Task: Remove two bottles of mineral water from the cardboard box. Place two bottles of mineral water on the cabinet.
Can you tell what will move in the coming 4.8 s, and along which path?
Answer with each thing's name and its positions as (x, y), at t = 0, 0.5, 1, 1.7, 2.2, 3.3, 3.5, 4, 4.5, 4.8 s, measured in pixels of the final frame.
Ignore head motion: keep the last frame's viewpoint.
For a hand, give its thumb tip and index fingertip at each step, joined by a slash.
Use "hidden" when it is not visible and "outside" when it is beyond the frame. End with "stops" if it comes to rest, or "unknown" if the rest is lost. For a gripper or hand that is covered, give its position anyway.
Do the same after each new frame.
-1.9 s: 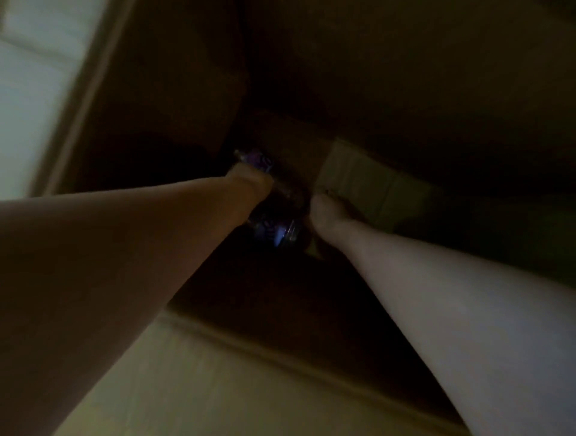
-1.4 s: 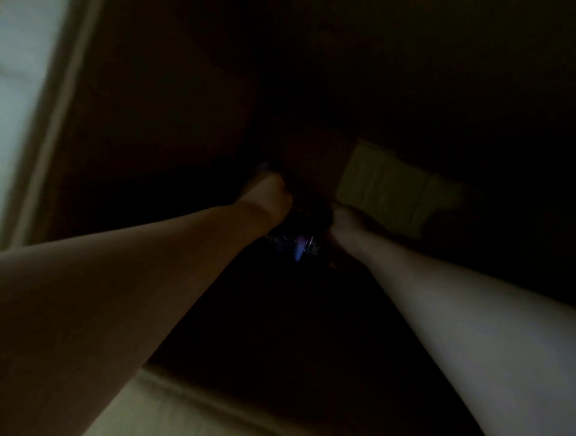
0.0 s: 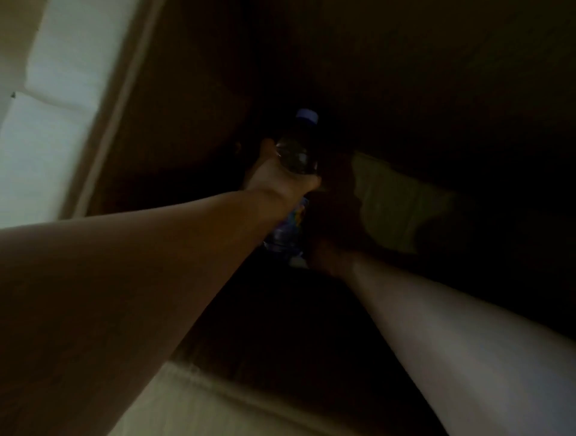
clear water bottle with purple cap: (293, 184) (284, 184) (324, 269) hidden hidden hidden hidden hidden hidden hidden
clear water bottle with purple cap: hidden (310, 264) (419, 270) hidden hidden hidden hidden hidden hidden hidden
left hand: (318, 174)/(279, 142) (309, 176)/(270, 148) (387, 154)/(300, 153) unknown

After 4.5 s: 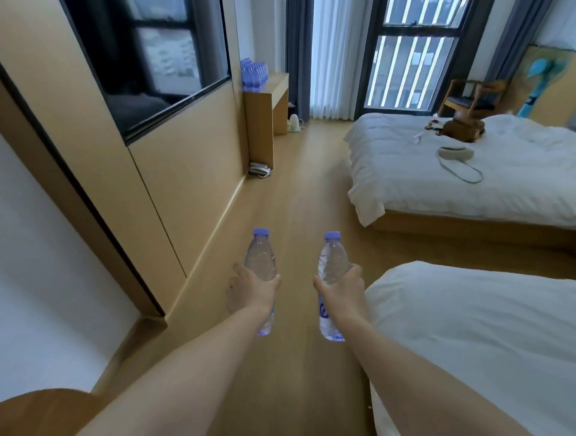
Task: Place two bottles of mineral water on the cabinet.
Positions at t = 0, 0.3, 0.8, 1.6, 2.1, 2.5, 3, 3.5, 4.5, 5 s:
clear water bottle with purple cap: (261, 279) (281, 227) (293, 170) (298, 126) (298, 105) (305, 99) (306, 87) (301, 79) (282, 69) (272, 72)
clear water bottle with purple cap: (332, 286) (329, 229) (325, 169) (321, 125) (317, 105) (321, 97) (318, 85) (313, 76) (286, 68) (275, 67)
left hand: (277, 273)/(241, 266) (293, 223)/(267, 222) (302, 168)/(284, 168) (304, 125)/(292, 126) (303, 104)/(293, 104) (311, 97)/(301, 98) (310, 85)/(302, 87) (305, 76)/(298, 78) (282, 65)/(278, 69) (274, 69)/(268, 72)
right hand: (317, 274)/(346, 266) (317, 220)/(338, 218) (316, 162)/(332, 164) (315, 120)/(325, 122) (312, 101)/(320, 103) (317, 94)/(325, 96) (315, 82)/(320, 84) (309, 74)/(314, 75) (283, 65)/(283, 68) (275, 67)/(272, 67)

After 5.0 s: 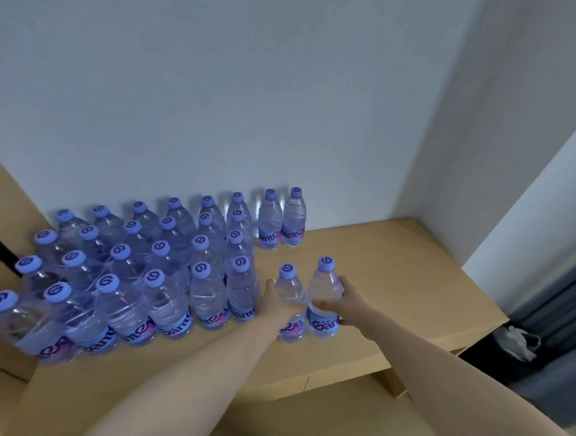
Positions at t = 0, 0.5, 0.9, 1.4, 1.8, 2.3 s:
clear water bottle with purple cap: (290, 304) (292, 278) (286, 264) (276, 244) (272, 238) (274, 237)
clear water bottle with purple cap: (324, 298) (323, 274) (314, 259) (301, 240) stops
left hand: (307, 301)/(282, 290) (306, 277)/(283, 273) (301, 263)/(271, 260) (288, 246)/(264, 248) (288, 241)/(263, 242) (288, 247)/(268, 237)
right hand: (314, 301)/(323, 284) (316, 280)/(322, 263) (305, 261)/(316, 255) (295, 245)/(306, 238) (293, 241)/(303, 235) (295, 247)/(303, 240)

